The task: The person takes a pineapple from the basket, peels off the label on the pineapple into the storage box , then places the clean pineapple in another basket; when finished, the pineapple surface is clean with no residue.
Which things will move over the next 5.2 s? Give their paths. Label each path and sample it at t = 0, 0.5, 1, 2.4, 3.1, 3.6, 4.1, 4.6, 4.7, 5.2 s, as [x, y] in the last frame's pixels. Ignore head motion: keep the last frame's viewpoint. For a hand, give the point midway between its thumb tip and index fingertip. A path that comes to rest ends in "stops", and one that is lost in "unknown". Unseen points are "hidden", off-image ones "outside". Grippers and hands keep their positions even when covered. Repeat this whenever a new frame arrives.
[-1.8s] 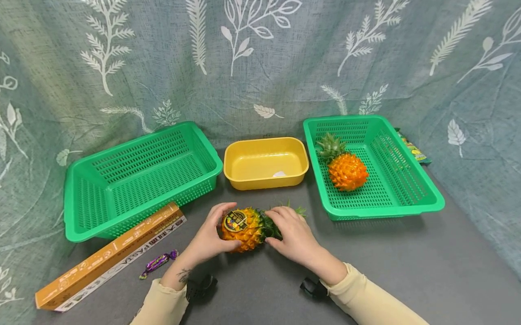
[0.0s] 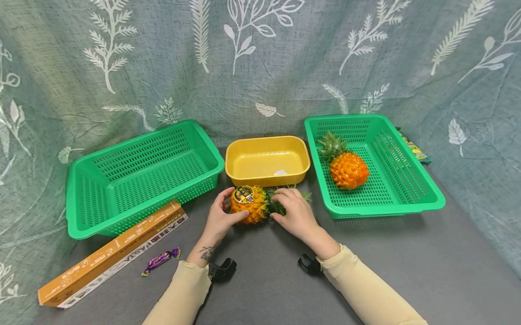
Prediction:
yellow-orange pineapple with green crown: [255, 205] [255, 205] [254, 205] [250, 212] [252, 204] [253, 204] [253, 204] [247, 210] [244, 205] [243, 206]
round black and yellow label: [243, 195] [243, 195] [243, 195] [241, 195] [243, 165] [244, 145] [256, 156] [269, 169] stops
left hand: [232, 197] [232, 197] [232, 198] [232, 198] [232, 198] [232, 198] [232, 198] [231, 198] [231, 198] [216, 190]
right hand: [261, 206] [261, 206] [256, 191] [238, 187] [233, 152] [237, 139] [239, 143] [233, 183] [234, 193] [234, 205]

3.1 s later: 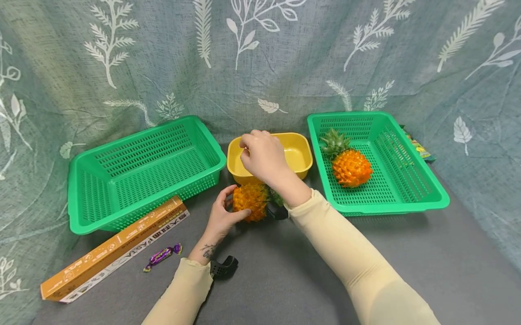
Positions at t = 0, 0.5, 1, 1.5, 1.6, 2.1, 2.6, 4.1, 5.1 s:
yellow-orange pineapple with green crown: [254, 201] [255, 201] [255, 202] [249, 207] [246, 203] [245, 204] [245, 214] [271, 236] [272, 233]
round black and yellow label: [245, 162] [246, 142] [258, 153] [272, 166] stops
left hand: [233, 196] [233, 195] [234, 196] [233, 196] [233, 195] [218, 187] [204, 178] stops
right hand: [235, 149] [240, 135] [241, 140] [235, 180] [236, 190] [236, 202] [236, 214] [265, 226] [261, 226]

